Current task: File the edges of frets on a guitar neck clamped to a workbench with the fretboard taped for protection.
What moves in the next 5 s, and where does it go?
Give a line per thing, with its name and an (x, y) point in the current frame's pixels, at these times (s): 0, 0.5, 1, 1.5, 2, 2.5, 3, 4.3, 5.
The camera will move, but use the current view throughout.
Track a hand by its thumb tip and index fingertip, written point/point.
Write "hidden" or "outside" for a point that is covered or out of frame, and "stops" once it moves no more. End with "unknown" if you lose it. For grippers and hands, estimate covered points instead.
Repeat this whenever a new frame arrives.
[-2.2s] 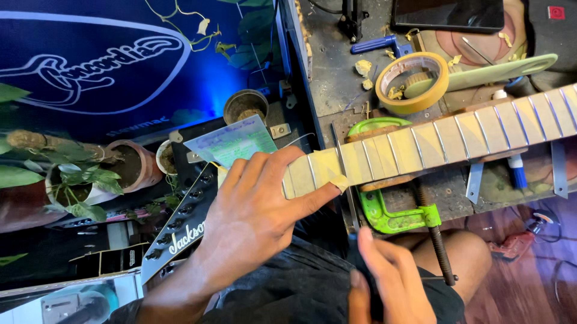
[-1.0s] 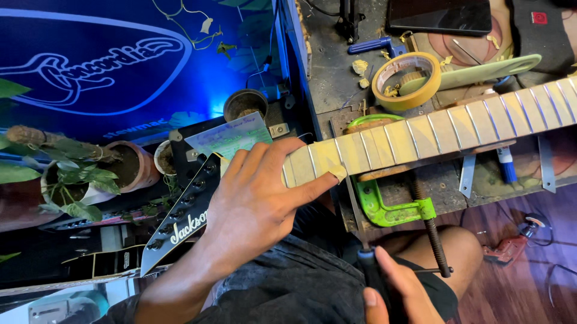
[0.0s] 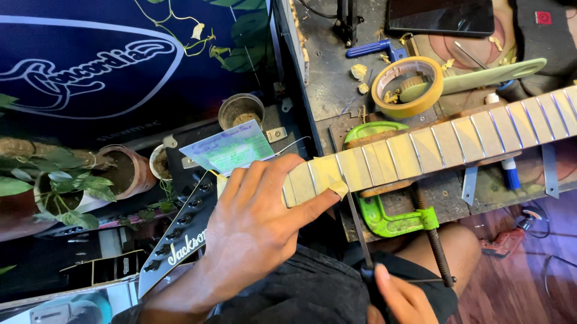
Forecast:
metal file with black and blue handle: (368, 263) (369, 255) (364, 232) (357, 217) (369, 227) (356, 244) (370, 265) (361, 261) (359, 228)
left hand: (281, 206)/(334, 191) (282, 210)/(334, 190) (280, 210)/(333, 191) (282, 207)/(334, 189) (285, 216)/(326, 195) (277, 214)/(333, 197) (275, 214)/(326, 196) (283, 210)/(331, 197) (285, 210)/(325, 200)
right hand: (372, 305)/(378, 264) (363, 282)/(369, 245) (381, 278)/(380, 231) (373, 269)/(373, 226) (378, 269)/(379, 224) (367, 285)/(371, 241) (386, 307)/(388, 260) (366, 298)/(372, 255) (373, 274)/(372, 226)

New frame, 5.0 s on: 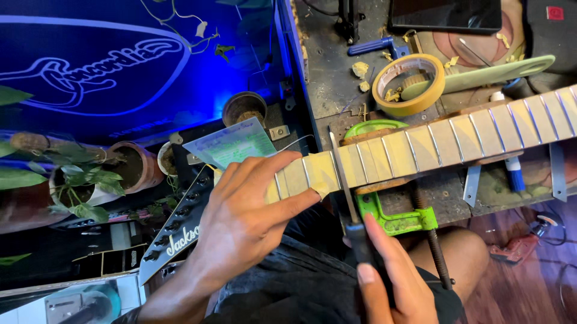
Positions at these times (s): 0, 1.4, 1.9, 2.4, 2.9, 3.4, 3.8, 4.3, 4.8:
metal file with black and blue handle: (354, 223) (351, 259) (350, 223) (412, 248) (360, 264) (359, 274) (359, 273) (357, 258) (354, 246)
left hand: (280, 202)/(319, 194) (277, 202)/(317, 193) (273, 206)/(326, 187) (281, 202)/(309, 189) (274, 196)/(325, 187) stops
right hand: (366, 269)/(368, 221) (353, 305)/(362, 263) (358, 293)/(349, 236) (386, 297)/(415, 259) (364, 309)/(364, 272) (366, 308)/(349, 274) (356, 286)/(344, 269) (366, 313)/(345, 268) (365, 294)/(351, 252)

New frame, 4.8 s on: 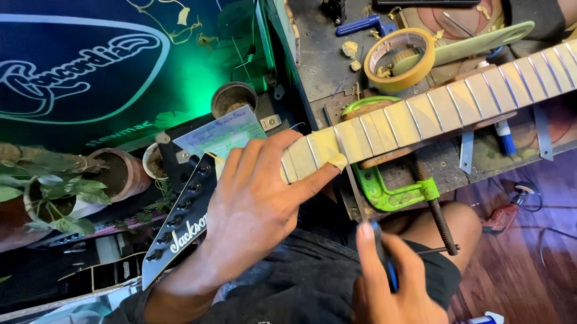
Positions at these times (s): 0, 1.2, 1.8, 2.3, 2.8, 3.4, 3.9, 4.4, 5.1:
metal file with black and blue handle: (365, 222) (345, 162) (353, 207) (370, 237) (354, 176) (385, 180) (423, 231) (398, 246) (374, 234)
Jackson guitar with taped fretboard: (377, 131) (377, 132) (380, 135) (379, 134) (379, 133) (380, 133) (380, 133) (383, 143) (380, 134)
left hand: (280, 187)/(334, 163) (286, 189)/(330, 159) (297, 185)/(326, 168) (284, 185)/(336, 164) (286, 190)/(337, 163) (293, 186)/(330, 162) (307, 178)/(324, 155) (322, 207)/(332, 195) (287, 182)/(340, 163)
right hand: (381, 268)/(363, 228) (349, 227)/(346, 168) (370, 254)/(355, 207) (383, 278)/(376, 246) (369, 230)/(363, 183) (386, 229)/(393, 180) (425, 279)/(443, 238) (405, 290)/(418, 251) (381, 272)/(381, 232)

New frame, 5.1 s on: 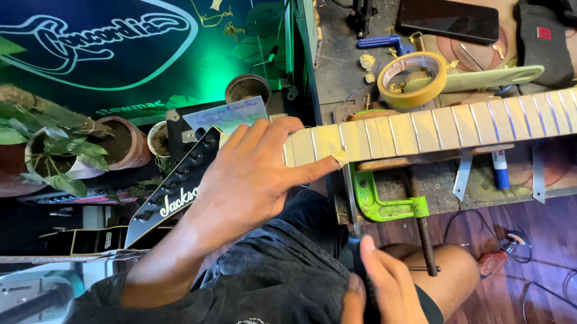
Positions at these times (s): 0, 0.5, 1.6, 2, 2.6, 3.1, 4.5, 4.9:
metal file with black and blue handle: (356, 234) (350, 181) (348, 180) (347, 163) (390, 237) (376, 241) (381, 219) (377, 198)
Jackson guitar with taped fretboard: (379, 138) (378, 134) (378, 133) (378, 133) (393, 136) (402, 132) (401, 129) (400, 127)
left hand: (283, 170)/(336, 159) (273, 171)/(331, 159) (275, 166)/(331, 157) (272, 165)/(332, 154) (318, 170)/(330, 135) (331, 176)/(358, 157) (306, 177)/(350, 145) (309, 174)/(355, 153)
right hand: (357, 273)/(363, 233) (356, 226)/(361, 190) (352, 228)/(354, 187) (352, 214)/(355, 168) (389, 278)/(407, 245) (379, 297)/(373, 248) (380, 269)/(383, 206) (379, 249)/(384, 192)

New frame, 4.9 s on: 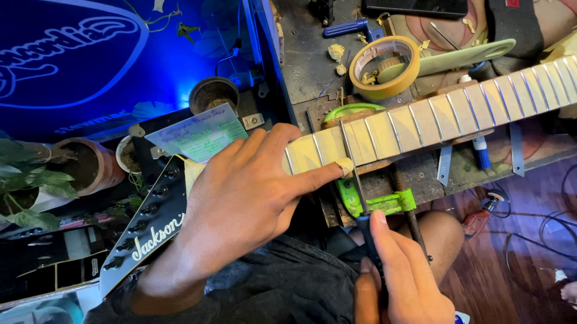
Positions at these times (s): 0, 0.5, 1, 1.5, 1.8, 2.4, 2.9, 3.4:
metal file with black and blue handle: (365, 213) (381, 218) (372, 247) (371, 241) (361, 192) (397, 199) (372, 246) (370, 246)
left hand: (292, 193)/(336, 167) (303, 184)/(325, 162) (280, 180)/(338, 164) (280, 185)/(337, 165) (282, 188)/(335, 164) (284, 192)/(332, 162) (287, 180)/(339, 166) (285, 188)/(338, 165)
right hand: (373, 266)/(371, 208) (388, 263)/(402, 219) (376, 291)/(379, 252) (382, 291)/(379, 236) (369, 250)/(372, 194) (397, 248)/(411, 198) (380, 288)/(387, 249) (375, 287)/(382, 244)

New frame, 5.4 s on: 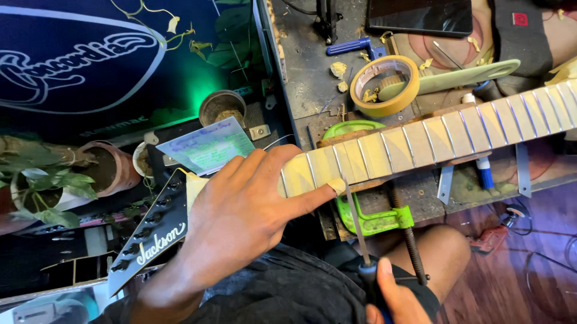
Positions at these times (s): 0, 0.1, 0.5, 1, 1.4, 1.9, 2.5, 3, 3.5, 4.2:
metal file with black and blue handle: (367, 263) (352, 216) (359, 245) (361, 239) (349, 217) (351, 218) (367, 237) (360, 264) (355, 246) (358, 219)
right hand: (371, 259)/(383, 267) (362, 256)/(372, 234) (359, 283)/(368, 241) (372, 289)/(376, 243) (361, 268)/(368, 222) (362, 274)/(367, 229) (373, 279)/(383, 236) (366, 300)/(374, 261) (358, 279)/(369, 238) (361, 261)/(374, 212)

